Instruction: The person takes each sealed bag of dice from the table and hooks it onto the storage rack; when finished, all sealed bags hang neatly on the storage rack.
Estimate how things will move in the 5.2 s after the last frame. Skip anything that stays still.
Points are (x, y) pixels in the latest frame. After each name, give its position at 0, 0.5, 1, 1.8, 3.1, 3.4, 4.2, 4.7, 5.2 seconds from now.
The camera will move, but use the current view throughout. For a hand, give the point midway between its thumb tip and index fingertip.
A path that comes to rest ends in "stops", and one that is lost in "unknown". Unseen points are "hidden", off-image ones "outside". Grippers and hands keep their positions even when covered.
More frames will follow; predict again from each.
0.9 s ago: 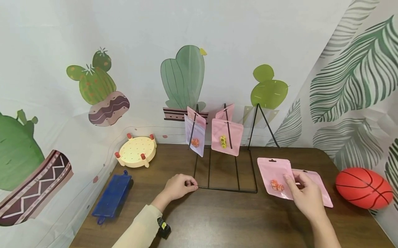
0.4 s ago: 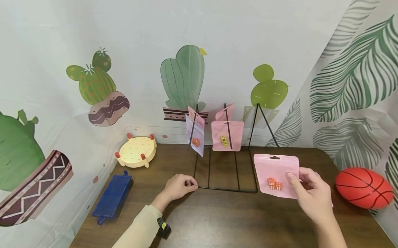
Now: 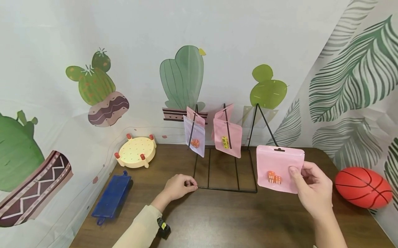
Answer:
pink bag with orange dice: (279, 169) (277, 164) (270, 151) (260, 127) (259, 124) stops
pink bag with yellow dice: (318, 189) (318, 189) (318, 189) (318, 189) (306, 185) (306, 185) (302, 187) stops
right hand: (294, 168) (291, 162) (283, 149) (273, 125) (304, 170) (306, 173) stops

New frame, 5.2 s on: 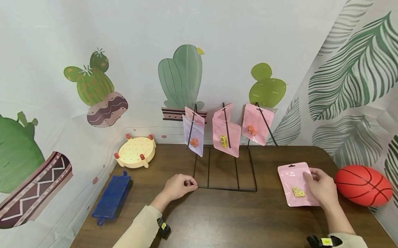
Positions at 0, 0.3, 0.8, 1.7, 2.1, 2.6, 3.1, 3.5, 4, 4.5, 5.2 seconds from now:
pink bag with yellow dice: (298, 185) (296, 180) (293, 173) (281, 168) (280, 165) (278, 163) (272, 153) (267, 143) (262, 135) stops
right hand: (309, 172) (307, 170) (304, 166) (297, 161) (297, 157) (294, 153) (287, 143) (280, 132) (276, 125) (277, 132) unknown

